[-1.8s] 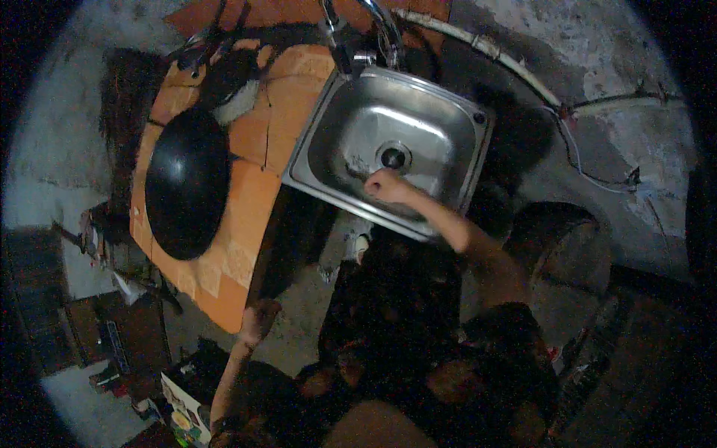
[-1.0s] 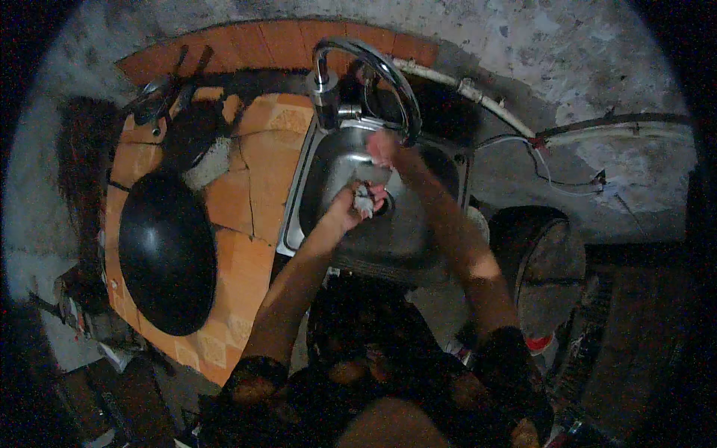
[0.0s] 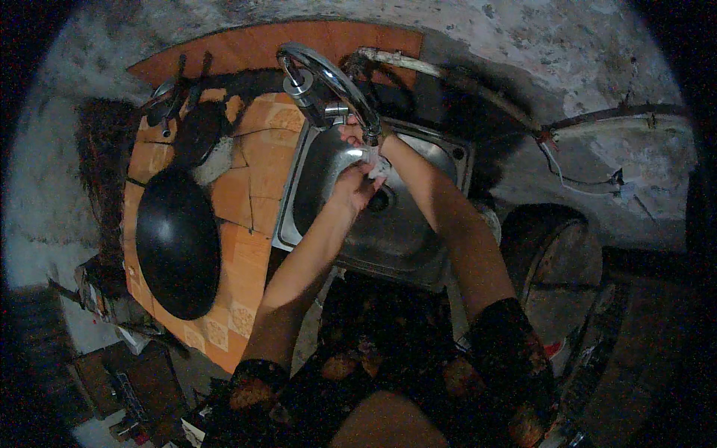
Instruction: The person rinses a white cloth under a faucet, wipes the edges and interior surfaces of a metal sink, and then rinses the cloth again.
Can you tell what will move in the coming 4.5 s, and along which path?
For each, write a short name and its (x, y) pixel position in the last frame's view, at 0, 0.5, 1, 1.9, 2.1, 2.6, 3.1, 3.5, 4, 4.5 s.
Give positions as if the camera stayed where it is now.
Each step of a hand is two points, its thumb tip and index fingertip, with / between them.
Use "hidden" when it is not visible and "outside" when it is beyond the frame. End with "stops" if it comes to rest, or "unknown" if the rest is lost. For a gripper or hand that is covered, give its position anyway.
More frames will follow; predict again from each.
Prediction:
white cloth: (378, 169) (382, 166) (373, 166) (361, 166) (364, 167) (374, 171) (373, 161) (379, 167) (371, 167) (373, 168)
left hand: (369, 162)/(372, 156) (371, 158)/(374, 147) (362, 156)/(369, 145) (353, 148)/(371, 150) (368, 157)/(385, 155) (363, 158)/(364, 162) (352, 158)/(347, 154) (371, 163)/(368, 161) (365, 138)/(365, 145) (379, 163)/(380, 161)
right hand: (344, 117)/(339, 126) (397, 161)/(390, 154) (392, 156)/(378, 162) (359, 171)/(360, 165) (369, 164)/(368, 160) (381, 164)/(381, 160) (399, 146)/(394, 145) (382, 163)/(383, 156) (386, 182)/(379, 178) (378, 160)/(366, 160)

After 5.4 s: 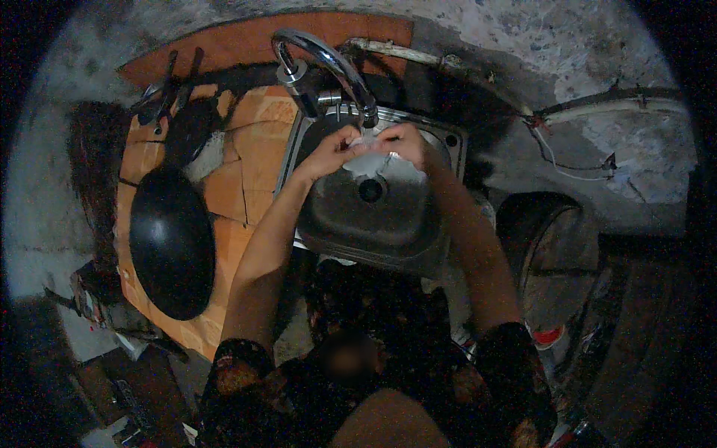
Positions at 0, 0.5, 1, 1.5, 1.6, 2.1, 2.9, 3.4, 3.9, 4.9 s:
white cloth: (369, 158) (384, 153) (375, 154) (377, 152) (377, 152) (379, 151) (368, 164) (360, 148) (338, 177) (362, 157)
left hand: (364, 149)/(359, 146) (348, 167)/(345, 164) (343, 154)/(354, 152) (353, 141)/(368, 139) (361, 151)/(371, 148) (347, 141)/(349, 140) (381, 155)/(378, 147) (351, 122)/(356, 131) (344, 148)/(352, 150) (329, 140)/(339, 142)
right hand: (379, 148)/(376, 147) (400, 131)/(400, 130) (389, 133)/(388, 143) (344, 157)/(349, 146) (367, 153)/(364, 153) (416, 146)/(406, 144) (384, 156)/(380, 135) (383, 166)/(381, 165) (335, 171)/(339, 160) (385, 161)/(377, 148)

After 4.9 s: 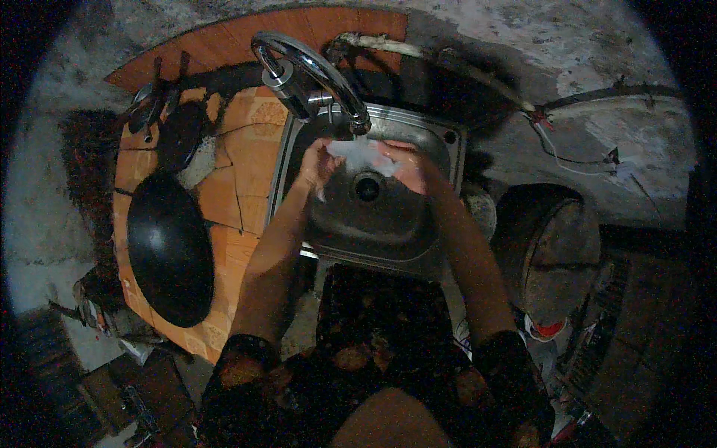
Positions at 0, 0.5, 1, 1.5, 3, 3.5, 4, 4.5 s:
white cloth: (360, 157) (355, 162) (347, 154) (341, 161) (354, 166) (360, 173) (361, 173) (354, 172)
left hand: (326, 139)/(336, 141) (352, 127)/(354, 135) (342, 117)/(336, 117) (330, 134)/(342, 140) (303, 158)/(303, 154) (344, 155)/(355, 154) (355, 169)/(359, 160) (359, 155)/(364, 145)
right hand: (383, 162)/(375, 148) (375, 179)/(376, 174) (359, 152)/(344, 147) (339, 166)/(342, 160) (391, 153)/(382, 160) (383, 149)/(371, 153) (373, 153)/(369, 145) (404, 148)/(390, 148)

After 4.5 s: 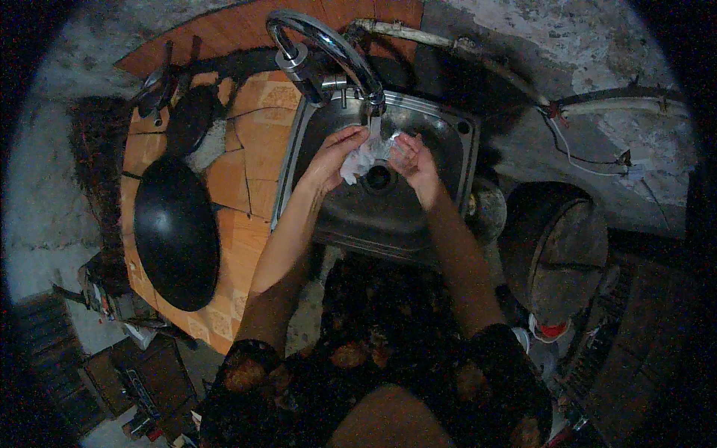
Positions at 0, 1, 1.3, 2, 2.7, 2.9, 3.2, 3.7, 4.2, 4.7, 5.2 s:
white cloth: (363, 158) (370, 144) (371, 140) (374, 157) (388, 167) (392, 170) (398, 158) (378, 170) (353, 164) (403, 156) (445, 164)
left hand: (368, 141)/(372, 131) (348, 125)/(369, 118) (364, 124)/(376, 122) (364, 142)/(372, 145) (369, 148)/(382, 158) (390, 149)/(393, 141) (375, 158)/(380, 163) (367, 151)/(373, 151) (319, 136)/(328, 139) (346, 138)/(348, 149) (382, 141)/(382, 148)
right hand: (413, 136)/(399, 136) (348, 125)/(346, 121) (377, 112)/(381, 111) (374, 139)/(374, 138) (385, 176)/(388, 172) (391, 170)/(391, 171) (418, 154)/(414, 153) (401, 165)/(395, 159) (381, 177)/(376, 170) (456, 158)/(456, 153) (508, 163)/(501, 158)

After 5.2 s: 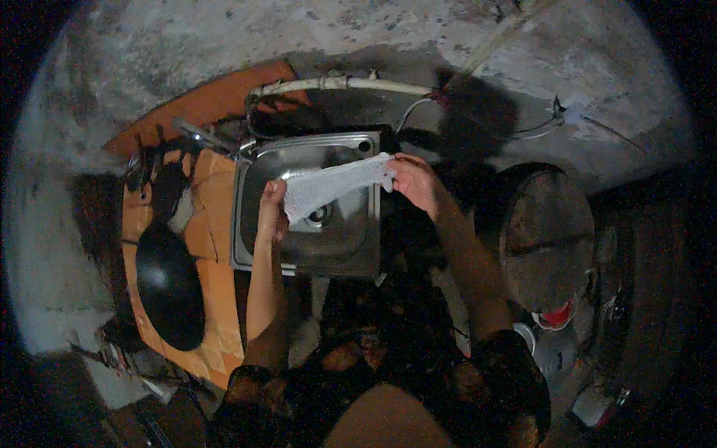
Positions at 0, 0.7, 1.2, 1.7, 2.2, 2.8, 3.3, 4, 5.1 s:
white cloth: (336, 183) (432, 95) (365, 77) (414, 81) (374, 74) (345, 75) (339, 75) (358, 79) (335, 73)
left hand: (281, 179)/(286, 184) (338, 190)/(346, 192) (292, 219)/(299, 225) (280, 219)/(287, 223) (285, 218)/(295, 224) (268, 228)/(274, 233) (268, 223)/(275, 228) (286, 213)/(293, 217) (281, 225)/(291, 231)
right hand: (398, 162)/(392, 160) (426, 109)/(428, 109) (361, 100)/(356, 88) (409, 97)/(408, 88) (366, 90)/(363, 82) (346, 92)/(340, 85) (341, 90)/(336, 84) (367, 97)/(363, 89) (329, 91)/(326, 83)

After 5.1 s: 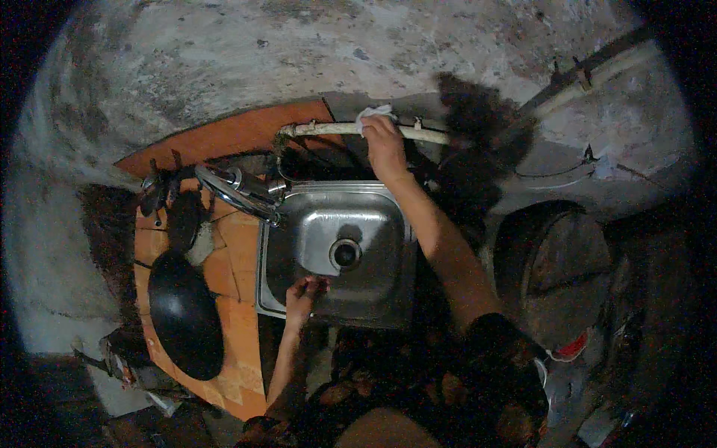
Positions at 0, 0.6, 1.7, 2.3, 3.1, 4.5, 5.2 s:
white cloth: (374, 116) (360, 124) (303, 123) (294, 127) (345, 123) (309, 235) (308, 247)
chrome faucet lever: (283, 189) (283, 189) (283, 189) (283, 189) (283, 189) (278, 201) (282, 206)
left hand: (313, 278)/(323, 283) (294, 271)/(302, 274) (298, 272)/(305, 275) (275, 285)/(281, 287) (301, 269)/(308, 270) (285, 212)/(290, 203) (290, 206)/(286, 201)
right hand: (367, 138)/(364, 128) (366, 144)/(361, 137) (307, 142)/(304, 137) (305, 133)/(299, 126) (356, 136)/(355, 132) (325, 226)/(313, 225) (312, 236)/(311, 233)

